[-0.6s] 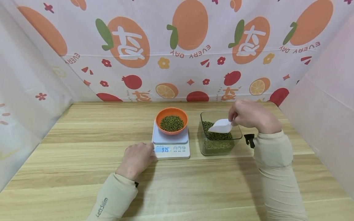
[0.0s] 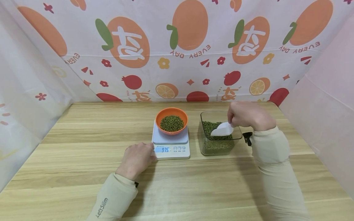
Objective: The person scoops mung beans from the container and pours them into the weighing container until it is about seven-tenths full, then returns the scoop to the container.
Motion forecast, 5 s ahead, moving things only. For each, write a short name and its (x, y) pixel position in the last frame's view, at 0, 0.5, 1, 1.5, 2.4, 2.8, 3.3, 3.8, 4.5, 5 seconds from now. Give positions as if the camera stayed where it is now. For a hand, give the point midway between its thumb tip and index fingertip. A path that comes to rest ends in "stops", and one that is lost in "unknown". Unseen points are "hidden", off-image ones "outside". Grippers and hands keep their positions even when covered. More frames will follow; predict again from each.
white plastic scoop: (223, 130) (224, 132) (225, 134) (222, 136) (221, 137) (220, 138) (219, 138) (217, 138) stops
right hand: (223, 125) (225, 124) (225, 125) (221, 129) (222, 131) (219, 132) (219, 133) stops

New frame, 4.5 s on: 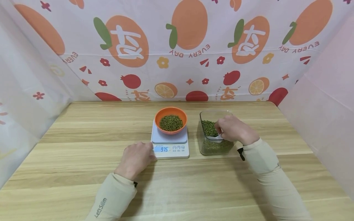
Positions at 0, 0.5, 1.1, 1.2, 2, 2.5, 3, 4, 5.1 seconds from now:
white plastic scoop: (216, 138) (215, 136) (215, 135) (215, 134) (215, 132) (215, 129) (216, 126) (218, 122) (219, 114)
right hand: (216, 134) (216, 133) (216, 133) (216, 134) (216, 133) (216, 132) (218, 131) (223, 129) (222, 123)

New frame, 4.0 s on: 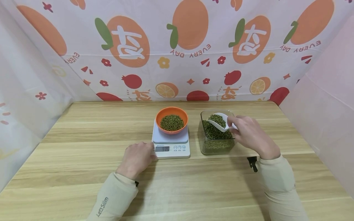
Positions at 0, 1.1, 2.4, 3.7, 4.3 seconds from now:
white plastic scoop: (219, 122) (220, 114) (200, 102) (183, 114) (182, 113)
right hand: (224, 129) (223, 123) (204, 110) (183, 116) (182, 110)

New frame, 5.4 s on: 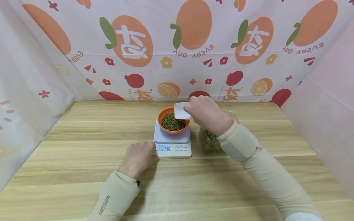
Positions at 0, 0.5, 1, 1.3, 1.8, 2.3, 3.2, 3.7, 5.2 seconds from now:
white plastic scoop: (182, 111) (188, 107) (199, 109) (204, 109) (213, 110) (217, 115) (223, 123) (224, 128) (221, 133)
right hand: (183, 111) (190, 112) (203, 114) (209, 114) (216, 116) (221, 117) (225, 124) (224, 128) (222, 132)

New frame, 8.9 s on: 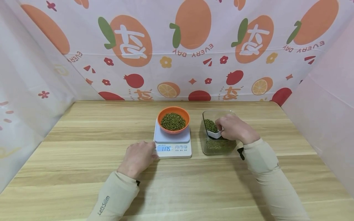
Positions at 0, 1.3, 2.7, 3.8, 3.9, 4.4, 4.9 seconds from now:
white plastic scoop: (214, 132) (215, 128) (217, 122) (217, 119) (218, 118) (218, 116) (217, 114)
right hand: (215, 132) (219, 130) (222, 128) (224, 125) (223, 125) stops

